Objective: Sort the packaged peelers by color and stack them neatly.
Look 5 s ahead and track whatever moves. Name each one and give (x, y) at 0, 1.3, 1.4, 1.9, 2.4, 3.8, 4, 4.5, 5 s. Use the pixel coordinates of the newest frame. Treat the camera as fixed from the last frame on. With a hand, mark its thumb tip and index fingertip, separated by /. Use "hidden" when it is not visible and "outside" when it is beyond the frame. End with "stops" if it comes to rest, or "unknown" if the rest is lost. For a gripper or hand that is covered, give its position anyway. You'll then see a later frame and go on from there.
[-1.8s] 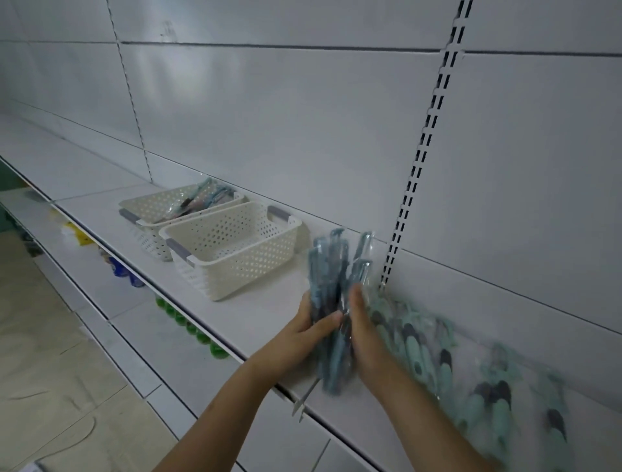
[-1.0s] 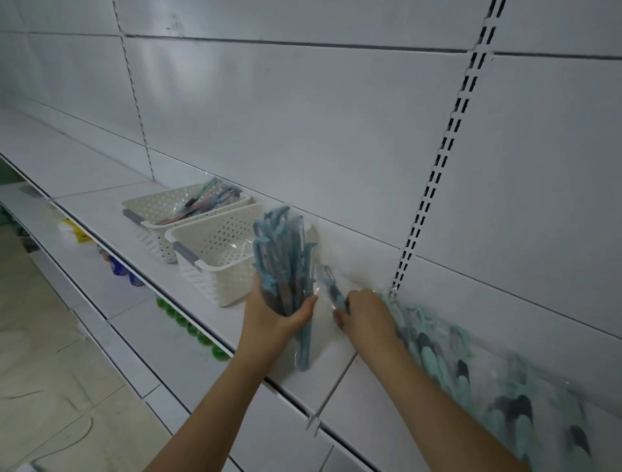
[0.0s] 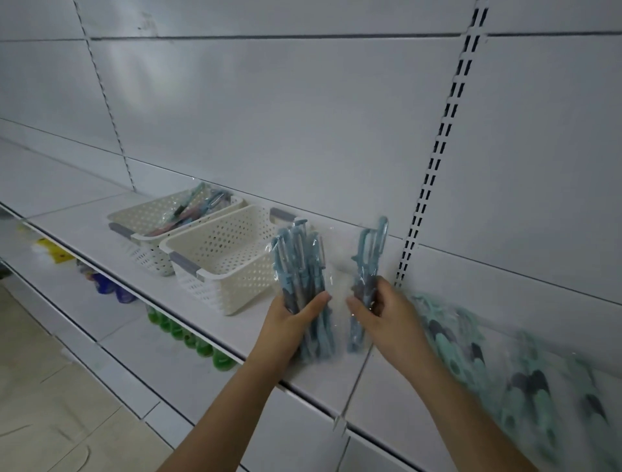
large bunch of blue packaged peelers: (303, 289) (419, 279) (474, 287) outside outside outside stops
bunch of mint green packaged peelers: (496, 370) (496, 370) (496, 370) (496, 370) (496, 370) (465, 351) (448, 339) (452, 323) (432, 319)
left hand: (328, 292)/(323, 285) (358, 372)/(344, 310) (368, 344)/(364, 320) outside (584, 437)/(566, 409) (456, 339)/(395, 311) (470, 359)/(400, 307) (428, 363)/(408, 319) (401, 352)/(386, 324)
right hand: (347, 295)/(353, 292) (381, 282)/(391, 276) (437, 282)/(445, 277) outside outside (503, 316)/(477, 335) (492, 312)/(451, 338) (480, 302)/(449, 324) (430, 312)/(423, 328)

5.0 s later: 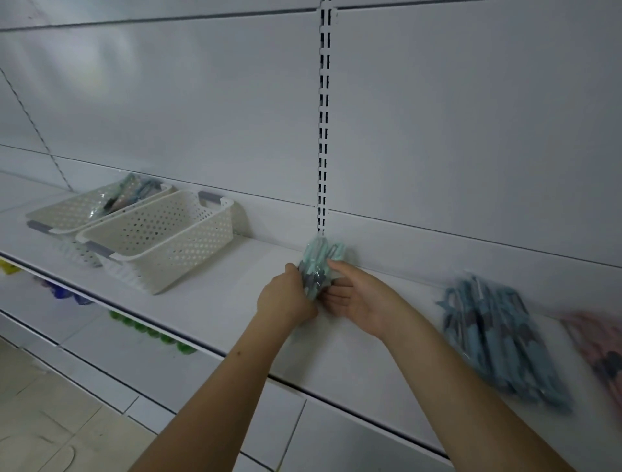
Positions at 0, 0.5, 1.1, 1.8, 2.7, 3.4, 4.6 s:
bunch of mint green packaged peelers: (321, 271) (360, 256) (377, 266) (374, 303) (382, 301) stops
bunch of mixed-color packaged peelers: (126, 195) (126, 195) (126, 195) (126, 195) (126, 195) (131, 210) (138, 221)
left hand: (310, 304)/(295, 283) (368, 304)/(349, 263) (347, 319)/(335, 273) (314, 293)/(315, 277) (175, 297)/(190, 284) (109, 219)/(87, 225) (126, 232)/(119, 231)
right hand: (324, 265)/(325, 281) (331, 266)/(357, 241) (349, 280)/(370, 257) (349, 295)/(401, 265) (237, 171)/(251, 161) (122, 173)/(132, 183) (141, 193)/(126, 198)

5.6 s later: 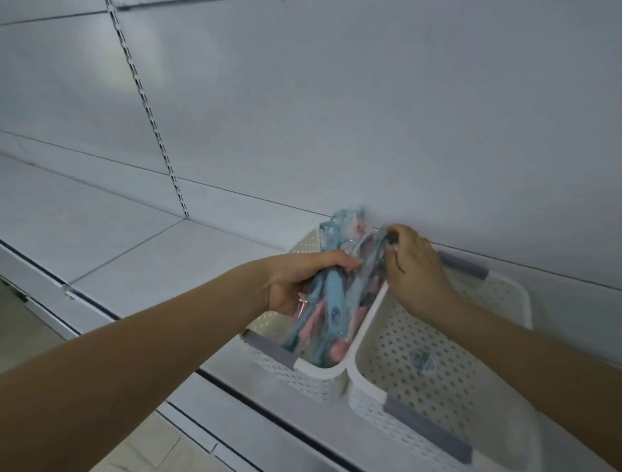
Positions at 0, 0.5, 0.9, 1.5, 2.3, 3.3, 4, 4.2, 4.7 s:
bunch of mixed-color packaged peelers: (335, 284) (330, 222) (533, 210) outside outside hidden hidden hidden hidden
left hand: (363, 272)/(360, 290) (357, 206)/(361, 219) (604, 220)/(586, 230) outside outside outside/(607, 445) outside outside outside
right hand: (388, 248)/(385, 235) (367, 202)/(358, 225) outside/(619, 238) outside outside outside outside outside outside

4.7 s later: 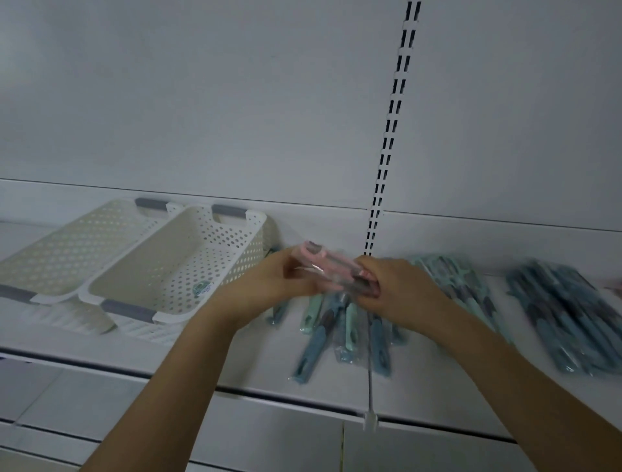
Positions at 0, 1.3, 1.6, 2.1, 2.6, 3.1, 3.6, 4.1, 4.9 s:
few pink packaged peelers: (336, 270) outside outside stops
small bunch of blue packaged peelers: (360, 331) (360, 331) (360, 331) (360, 331) (379, 306) (371, 265) (390, 285) (388, 278) (363, 258)
left hand: (326, 288)/(332, 263) (385, 300)/(355, 266) (391, 292)/(359, 259) (352, 297)/(335, 262) (341, 290)/(320, 254) (307, 297)/(295, 312) (358, 316)/(335, 316) (347, 273)/(340, 267) (285, 290)/(267, 286)
right hand: (349, 294)/(353, 280) outside (601, 271)/outside (370, 299)/(387, 292) (364, 306)/(380, 302) (364, 276)/(379, 279) (375, 289)/(379, 304) (376, 261)/(365, 277) (333, 274)/(346, 258)

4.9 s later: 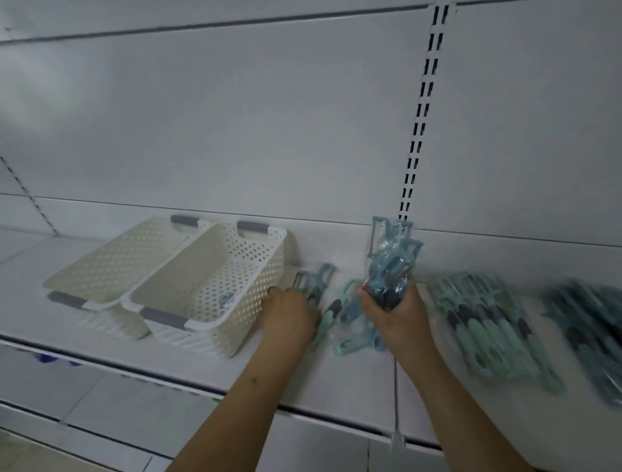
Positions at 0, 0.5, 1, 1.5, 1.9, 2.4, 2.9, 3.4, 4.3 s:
bunch of mint green packaged peelers: (488, 324) (488, 324) (488, 324) (488, 324) (488, 324) (488, 324) (488, 324) (488, 324) (461, 312)
small bunch of blue packaged peelers: (389, 275) (421, 262) (423, 295) (543, 277) outside (621, 325) outside stops
pair of mint green packaged peelers: (335, 319) (335, 319) (335, 319) (335, 319) (335, 319) (342, 308) (368, 298) (375, 276) (463, 316)
left hand: (311, 305)/(294, 300) (367, 275)/(372, 270) (407, 347)/(432, 308) (400, 319)/(384, 290) (385, 293)/(373, 284) (381, 306)/(370, 305) (373, 315)/(351, 300) (385, 264)/(393, 255) (482, 379)/(464, 294)
right hand: (358, 291)/(371, 275) (400, 261)/(400, 256) (389, 327)/(421, 286) (504, 274)/(520, 272) (606, 294)/outside (582, 316)/outside (470, 268)/(490, 241) (370, 311)/(387, 298) (471, 312)/(477, 290)

